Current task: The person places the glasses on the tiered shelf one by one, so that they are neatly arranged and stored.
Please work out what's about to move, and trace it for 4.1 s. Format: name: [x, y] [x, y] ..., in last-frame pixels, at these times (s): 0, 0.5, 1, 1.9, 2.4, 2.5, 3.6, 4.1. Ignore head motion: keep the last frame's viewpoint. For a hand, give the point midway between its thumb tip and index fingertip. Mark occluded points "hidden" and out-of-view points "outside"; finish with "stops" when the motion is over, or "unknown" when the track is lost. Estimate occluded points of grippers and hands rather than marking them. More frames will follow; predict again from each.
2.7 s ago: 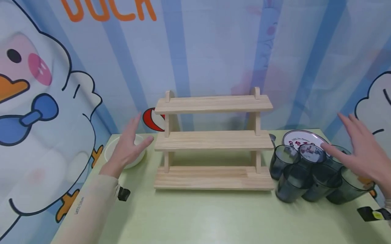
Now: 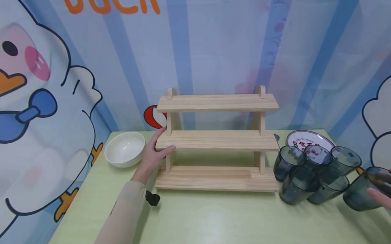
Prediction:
translucent blue-gray glass: hidden hidden [349, 152] [250, 128] [215, 107] [212, 105] [204, 87] hidden

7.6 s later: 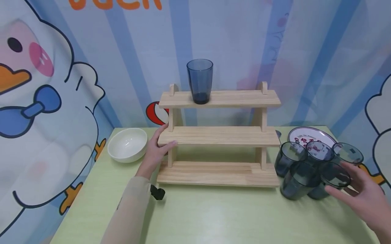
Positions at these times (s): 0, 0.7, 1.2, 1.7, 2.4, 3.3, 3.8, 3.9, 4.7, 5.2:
translucent blue-gray glass: [329, 181] [328, 181] [329, 182] [335, 185] [354, 176] [314, 138] [279, 117] [272, 113] [245, 87] [239, 82]
right hand: [322, 166] [315, 167] [317, 168] [327, 168] [348, 160] [310, 125] [274, 107] [268, 103] [241, 79] [234, 72]

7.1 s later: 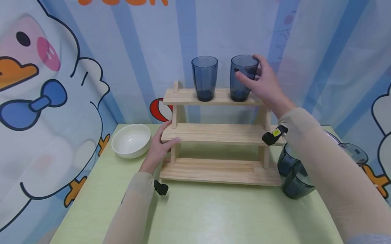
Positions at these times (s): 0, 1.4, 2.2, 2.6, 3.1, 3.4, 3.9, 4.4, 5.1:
translucent dark gray glass: [297, 182] [297, 182] [297, 182] [297, 182] [297, 182] [303, 181] [303, 180] [303, 181] [305, 182]
right hand: [240, 67] [297, 113] [303, 155] [297, 162] [299, 164] [296, 165] [293, 167] [295, 168] [298, 170]

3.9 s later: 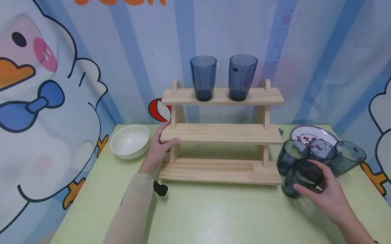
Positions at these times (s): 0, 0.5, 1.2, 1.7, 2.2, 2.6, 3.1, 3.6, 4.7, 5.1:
translucent dark gray glass: [302, 179] [302, 179] [305, 181] [314, 176] [302, 164] [284, 155] [258, 142] [236, 131] [209, 120] [206, 118]
right hand: [292, 165] [294, 166] [296, 168] [306, 164] [295, 154] [278, 145] [253, 133] [232, 121] [205, 109] [203, 108]

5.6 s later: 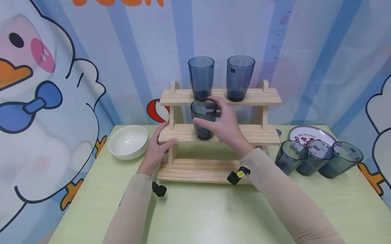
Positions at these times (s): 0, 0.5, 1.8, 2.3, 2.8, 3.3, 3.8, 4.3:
right hand: [200, 109] [199, 108] [227, 117] [258, 122] [289, 127] [320, 130] [334, 137] [336, 144]

